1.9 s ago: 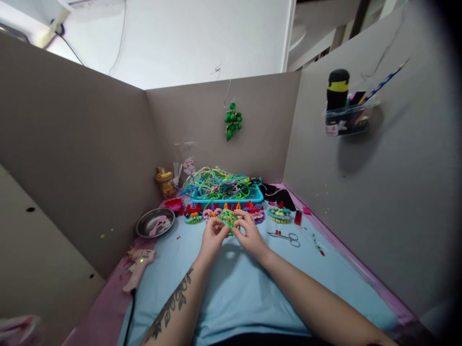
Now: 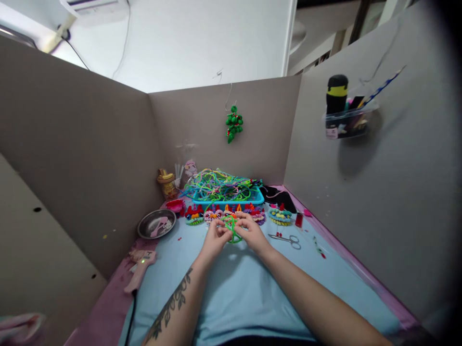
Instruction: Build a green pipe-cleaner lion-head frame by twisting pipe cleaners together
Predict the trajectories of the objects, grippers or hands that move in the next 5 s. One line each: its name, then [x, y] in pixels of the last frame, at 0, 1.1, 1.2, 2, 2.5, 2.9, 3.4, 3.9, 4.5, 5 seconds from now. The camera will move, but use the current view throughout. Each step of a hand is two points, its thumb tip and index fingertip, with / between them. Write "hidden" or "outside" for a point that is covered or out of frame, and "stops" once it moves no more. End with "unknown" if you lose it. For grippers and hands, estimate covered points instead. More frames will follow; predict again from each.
right hand: [234, 227]/[235, 230] [235, 230]/[233, 231] [235, 230]/[233, 232] [233, 230]/[236, 232] [236, 224]/[236, 227] [233, 226]/[235, 229] [245, 217]/[241, 213] [252, 214]/[247, 212] [251, 213]/[251, 213] [243, 219]/[245, 218]

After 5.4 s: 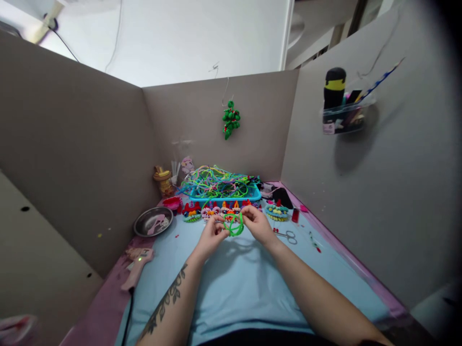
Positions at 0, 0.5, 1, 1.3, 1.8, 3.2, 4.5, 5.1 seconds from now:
green looped pipe-cleaner frame: [233, 224] [231, 221] [232, 224] [231, 223] [218, 216] [222, 217] [227, 219] [222, 216]
left hand: [230, 232]/[224, 223] [227, 226]/[219, 219] [228, 227]/[220, 219] [227, 226]/[218, 218] [216, 218]/[207, 216] [220, 220]/[211, 217] [226, 224]/[216, 219] [221, 221]/[211, 217]
right hand: [241, 217]/[242, 216] [242, 216]/[242, 217] [242, 217]/[240, 218] [238, 221]/[236, 222] [233, 225]/[233, 219] [234, 223]/[231, 220] [233, 227]/[226, 224] [228, 236]/[223, 238]

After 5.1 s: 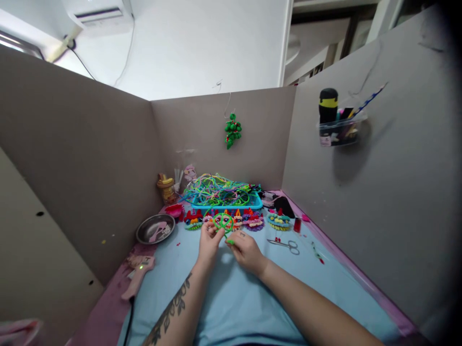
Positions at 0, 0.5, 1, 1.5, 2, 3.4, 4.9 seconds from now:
green looped pipe-cleaner frame: [224, 224] [213, 222] [227, 227] [230, 231] [228, 226] [231, 226] [230, 229]
left hand: [223, 229]/[214, 225] [212, 224]/[203, 224] [224, 229]/[215, 225] [226, 230]/[217, 227] [227, 230]/[217, 228] [230, 234]/[223, 229] [230, 235]/[221, 229]
right hand: [230, 245]/[225, 247] [229, 271]/[218, 272] [234, 235]/[229, 228] [234, 235]/[230, 233] [233, 235]/[230, 233] [234, 230]/[236, 235] [234, 229]/[237, 235]

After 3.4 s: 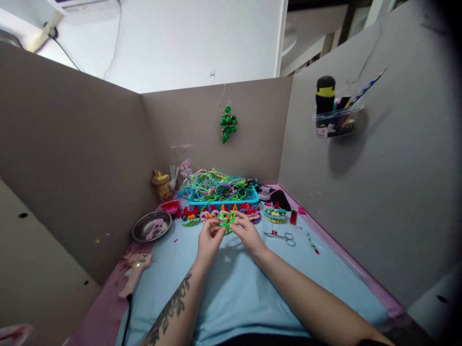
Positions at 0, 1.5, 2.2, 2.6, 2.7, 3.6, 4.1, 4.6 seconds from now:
right hand: [230, 225]/[233, 229] [231, 224]/[233, 230] [230, 226]/[233, 231] [231, 226]/[234, 226] [236, 221]/[237, 220] [247, 213]/[246, 213] [236, 219]/[236, 221] [231, 228]/[232, 229]

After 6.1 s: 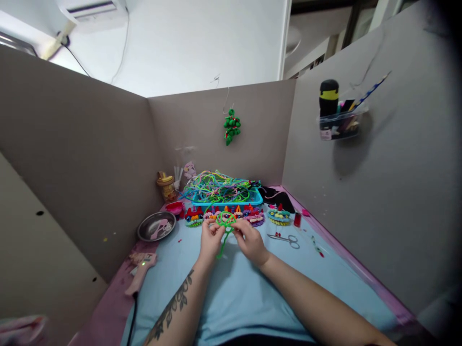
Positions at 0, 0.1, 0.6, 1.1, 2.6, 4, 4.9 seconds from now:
right hand: [235, 234]/[229, 228] [236, 230]/[232, 226] [237, 227]/[234, 229] [233, 231]/[228, 230] [231, 244]/[224, 245] [234, 227]/[233, 225] [233, 223]/[235, 229]

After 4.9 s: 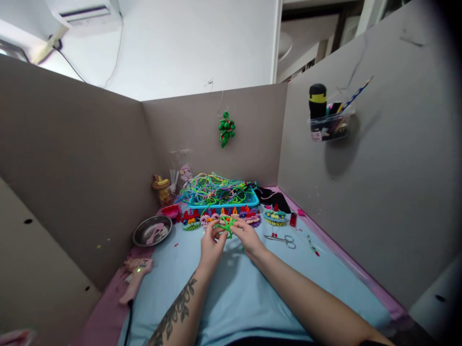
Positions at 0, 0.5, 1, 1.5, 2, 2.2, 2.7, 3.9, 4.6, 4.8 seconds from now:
green looped pipe-cleaner frame: [226, 225] [226, 226] [226, 225] [221, 224] [217, 221] [219, 221] [222, 222] [228, 227] [221, 225] [220, 225]
left hand: [227, 232]/[220, 222] [224, 230]/[214, 226] [225, 231]/[214, 226] [218, 226]/[209, 222] [215, 226]/[206, 223] [218, 227]/[208, 223] [221, 229]/[212, 225] [229, 233]/[219, 225] [218, 226]/[208, 223] [218, 226]/[209, 224]
right hand: [230, 225]/[231, 231] [233, 224]/[231, 220] [227, 229]/[227, 227] [232, 230]/[229, 217] [235, 226]/[235, 218] [231, 229]/[229, 225] [227, 232]/[228, 229] [233, 224]/[234, 225] [238, 223]/[238, 220] [237, 223]/[241, 230]

